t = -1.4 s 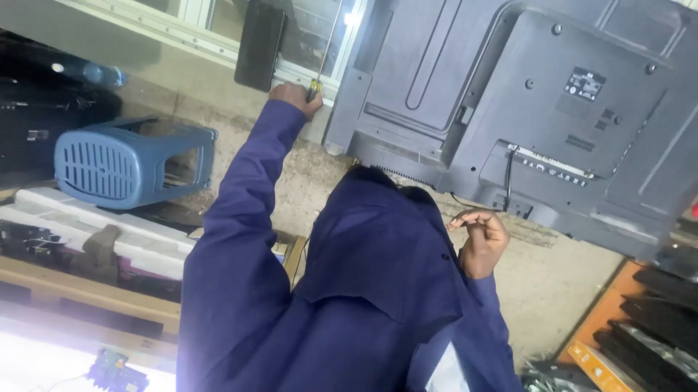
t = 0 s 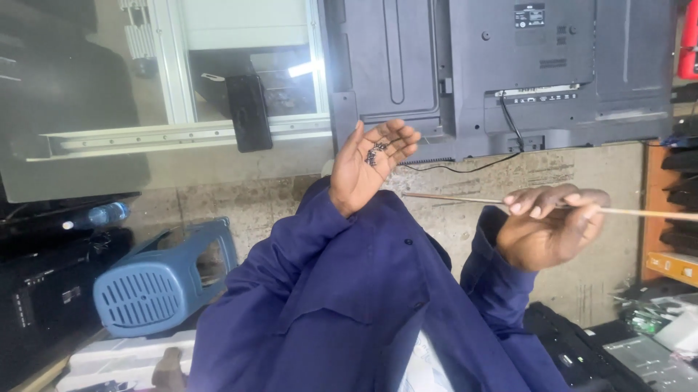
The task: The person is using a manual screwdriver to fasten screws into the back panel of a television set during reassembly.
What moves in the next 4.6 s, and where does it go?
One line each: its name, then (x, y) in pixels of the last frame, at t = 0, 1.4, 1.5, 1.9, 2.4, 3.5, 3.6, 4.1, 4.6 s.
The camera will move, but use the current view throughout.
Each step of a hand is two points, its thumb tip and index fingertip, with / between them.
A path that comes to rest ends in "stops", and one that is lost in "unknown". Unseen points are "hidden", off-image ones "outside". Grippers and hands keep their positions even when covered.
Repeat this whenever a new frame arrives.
long screwdriver with yellow and black handle: (611, 210) (539, 196) (540, 201) (534, 214) (524, 219) (504, 208) (502, 210) (495, 219) (500, 199)
handful of small black screws: (374, 154) (346, 121) (346, 126) hidden hidden hidden hidden hidden hidden
small black screw: hidden hidden hidden hidden hidden hidden (348, 150) (353, 150) (360, 138)
left hand: (360, 122)/(401, 125) (337, 90)/(381, 94) (350, 102)/(383, 105) (366, 132)/(379, 131) (358, 143)/(367, 139) (350, 159)/(360, 159) (344, 154)/(363, 152) (337, 144)/(343, 151) (373, 128)/(379, 135)
right hand: (592, 211)/(569, 201) (505, 179)/(489, 174) (506, 184)/(490, 179) (508, 198)/(491, 192) (498, 203)/(481, 198) (469, 192)/(466, 189) (468, 194)/(467, 192) (465, 200)/(464, 198) (472, 181)/(472, 182)

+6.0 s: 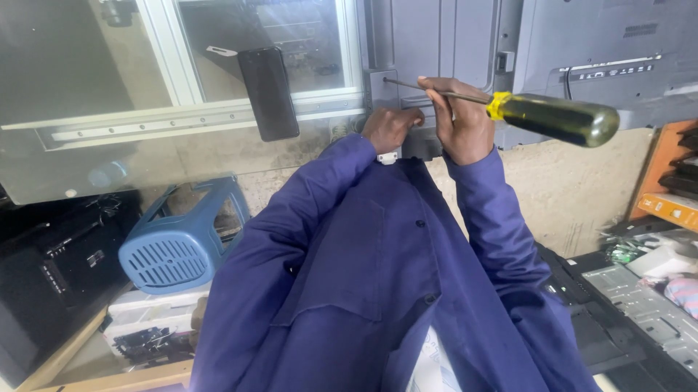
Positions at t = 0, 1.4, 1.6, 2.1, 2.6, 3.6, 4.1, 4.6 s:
long screwdriver with yellow and black handle: (497, 106) (494, 127) (483, 124) (460, 114) (457, 116) (463, 122) (491, 76) (574, 197)
handful of small black screws: hidden hidden hidden hidden hidden hidden (351, 133) (365, 139)
left hand: (418, 117)/(417, 122) (381, 97)/(355, 115) (380, 115)/(356, 130) (383, 114)/(359, 132) (382, 113)/(357, 131) (382, 113)/(356, 131) (353, 112)/(368, 123) (362, 114)/(399, 105)
right hand: (429, 87)/(421, 83) (484, 127)/(524, 108) (540, 149)/(491, 130) (533, 132)/(493, 98) (527, 139)/(505, 92) (532, 150)/(500, 103) (439, 78)/(433, 80) (557, 185)/(565, 186)

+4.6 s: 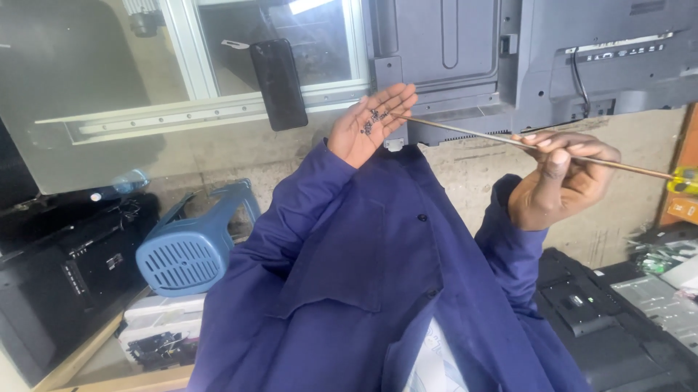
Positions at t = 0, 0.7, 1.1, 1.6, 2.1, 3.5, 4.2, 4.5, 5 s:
long screwdriver with yellow and black handle: (583, 159) (578, 176) (571, 195) (571, 222) (547, 236) (483, 190) (459, 180) (452, 173) (441, 163)
small black screw: hidden hidden hidden (393, 147) (393, 173) (430, 152) (432, 154) (429, 153) hidden
left hand: (366, 96)/(402, 87) (386, 119)/(401, 118) (388, 135)/(393, 132) (387, 143)/(393, 142) (359, 177)/(368, 187) (355, 163)/(341, 182) (350, 165)/(336, 185) (350, 165)/(336, 185) (415, 154)/(386, 158)
right hand: (565, 148)/(574, 150) (555, 162)/(563, 167) (547, 181)/(555, 183) (531, 202)/(532, 198) (514, 220)/(518, 216) (458, 174)/(456, 167) (446, 169)/(439, 159) (431, 163)/(439, 158) (426, 143)/(433, 164)

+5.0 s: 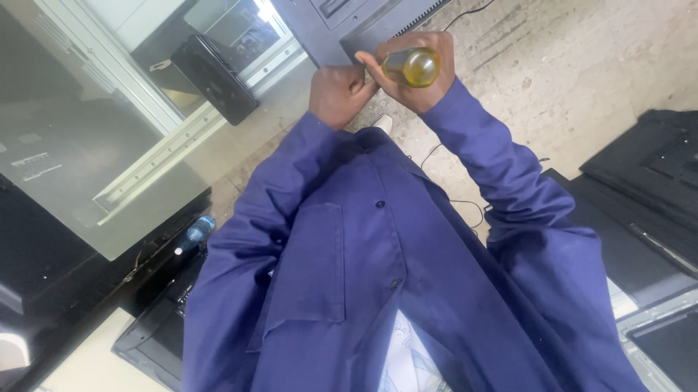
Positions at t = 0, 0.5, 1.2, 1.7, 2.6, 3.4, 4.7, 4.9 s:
long screwdriver with yellow and black handle: (398, 66) (389, 58) (404, 54) (405, 49) (409, 56) (399, 52) (396, 52) (396, 61)
left hand: (377, 75)/(347, 95) (372, 59)/(362, 72) (340, 95)/(325, 123) (340, 94)/(325, 122) (339, 97)/(325, 124) (335, 98)/(320, 126) (340, 98)/(326, 125) (341, 99)/(327, 126)
right hand: (355, 51)/(379, 70) (424, 65)/(349, 53) (388, 51)/(424, 31) (395, 48)/(404, 29) (399, 64)/(401, 46) (393, 35)/(397, 25) (379, 43)/(387, 29) (415, 68)/(360, 85)

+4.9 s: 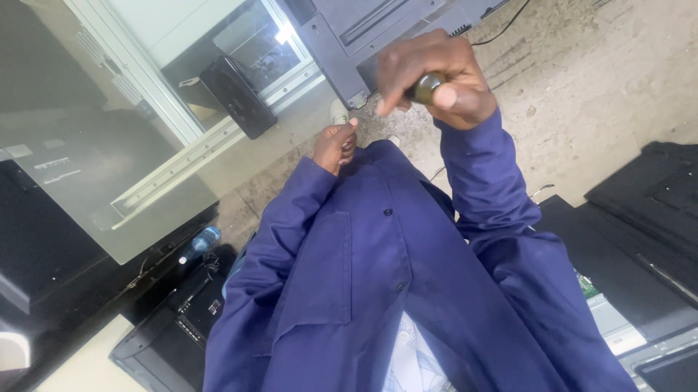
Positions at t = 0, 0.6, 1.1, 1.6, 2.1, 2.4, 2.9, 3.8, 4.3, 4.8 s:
long screwdriver with yellow and black handle: (418, 88) (408, 89) (415, 77) (398, 104) (377, 68) (512, 95) (599, 177) (664, 176) outside outside
handful of small black screws: hidden hidden hidden hidden (339, 144) (355, 135) (375, 143) hidden hidden hidden
left hand: (356, 119)/(341, 144) (354, 121)/(339, 144) (352, 119)/(339, 144) (351, 126)/(342, 151) (338, 119)/(353, 127) (338, 114)/(377, 94) (357, 112)/(404, 100) (437, 114)/(448, 107) (474, 71)/(484, 65) (463, 52)/(473, 53)
right hand: (436, 95)/(383, 108) (409, 97)/(391, 88) (407, 82)/(406, 60) (396, 124)/(355, 94) (380, 74)/(376, 67) (457, 88)/(440, 81) (599, 172)/(616, 173) (654, 166)/(666, 172) outside outside

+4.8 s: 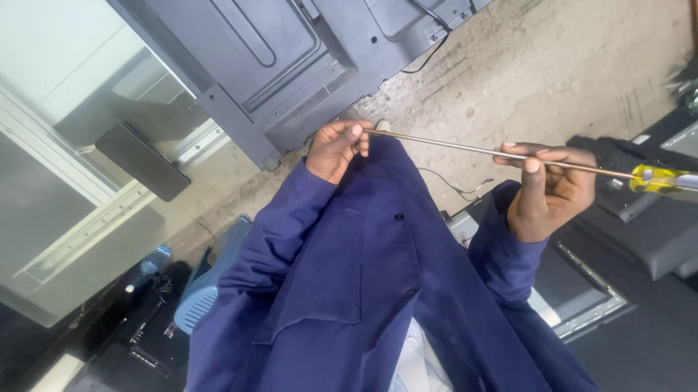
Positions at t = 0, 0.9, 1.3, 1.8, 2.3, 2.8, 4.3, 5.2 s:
long screwdriver with yellow and black handle: (567, 166) (612, 86) (510, 40) (469, 41) (437, 63) (435, 57) (465, 99) (465, 104)
small black screw: (364, 130) (416, 143) (408, 118) (399, 102) (398, 104) (394, 96) (415, 149) (411, 151)
left hand: (359, 129)/(371, 126) (378, 168)/(386, 158) (359, 193)/(357, 173) (359, 196)/(362, 181) (358, 199)/(359, 198) (365, 203)/(364, 204) (380, 126)/(372, 150) (332, 164)/(340, 185)
right hand: (532, 155)/(543, 155) (575, 82)/(593, 80) (466, 71)/(465, 70) (440, 63)/(441, 66) (417, 75)/(417, 77) (400, 64)/(430, 73) (479, 97)/(433, 75) (450, 98)/(469, 64)

